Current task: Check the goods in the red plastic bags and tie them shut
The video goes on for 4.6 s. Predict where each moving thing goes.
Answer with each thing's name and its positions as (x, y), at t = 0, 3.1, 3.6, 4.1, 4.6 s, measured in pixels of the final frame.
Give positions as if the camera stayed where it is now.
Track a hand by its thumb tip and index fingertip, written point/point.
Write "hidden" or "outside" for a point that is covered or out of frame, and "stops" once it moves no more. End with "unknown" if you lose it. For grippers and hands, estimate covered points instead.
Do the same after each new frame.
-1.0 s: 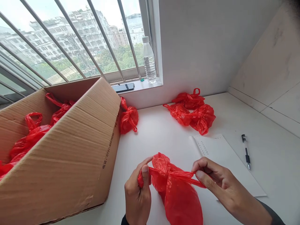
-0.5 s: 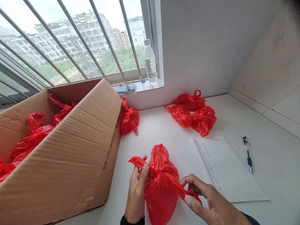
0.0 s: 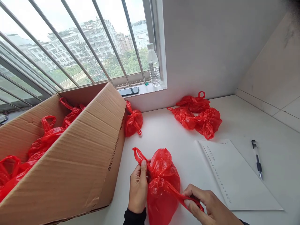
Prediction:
red plastic bag of goods: (163, 186) (148, 120) stops
left hand: (147, 161)/(152, 163) (142, 145)/(140, 156) (140, 145)/(138, 155) (142, 144)/(141, 154) (142, 143)/(141, 153)

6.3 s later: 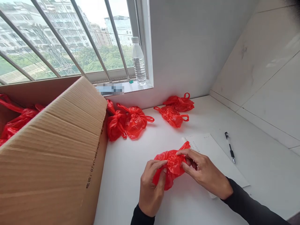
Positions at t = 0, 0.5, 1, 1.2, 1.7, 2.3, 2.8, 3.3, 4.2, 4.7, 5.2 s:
red plastic bag of goods: (171, 167) (169, 167) (170, 170) (174, 172) (175, 173) (174, 171) (175, 172) (180, 179) (173, 175) (182, 175) (182, 172)
left hand: (165, 170)/(168, 162) (165, 171)/(168, 166) (160, 167)/(163, 158) (169, 171)/(170, 162) (168, 171)/(166, 162) (161, 166)/(160, 163) (153, 168)/(151, 162) (150, 178)/(152, 172) unknown
right hand: (183, 162)/(177, 157) (179, 164)/(179, 165) (180, 165)/(176, 158) (182, 162)/(181, 166) (185, 160)/(184, 155) (185, 161)/(183, 158) (199, 164)/(196, 156) (208, 170)/(202, 160) (184, 171)/(178, 151) (187, 167)/(179, 159) (197, 163)/(191, 163)

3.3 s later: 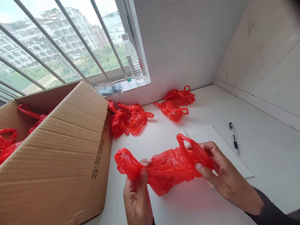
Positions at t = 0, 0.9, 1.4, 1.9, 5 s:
right hand: (197, 163)/(194, 154) (180, 164)/(175, 144) (181, 160)/(173, 152) (188, 156)/(183, 157) unknown

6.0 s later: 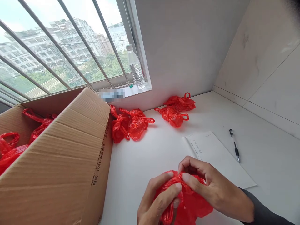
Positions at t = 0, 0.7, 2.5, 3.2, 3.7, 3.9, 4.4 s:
red plastic bag of goods: (185, 199) (167, 171) (159, 139) (159, 139) (159, 139) (159, 139) (160, 142)
red plastic bag of goods: (172, 116) (172, 116) (148, 112) (148, 113) (152, 117) stops
right hand: (181, 174)/(182, 183) (190, 166)/(191, 167) (155, 113)/(153, 108) (141, 122)/(142, 113) (152, 106)/(152, 102) (166, 106)/(166, 103) (169, 140)/(163, 133)

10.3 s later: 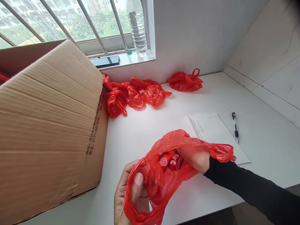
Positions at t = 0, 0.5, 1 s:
left hand: (143, 170)/(144, 164) (134, 172)/(136, 164) (133, 179)/(134, 170)

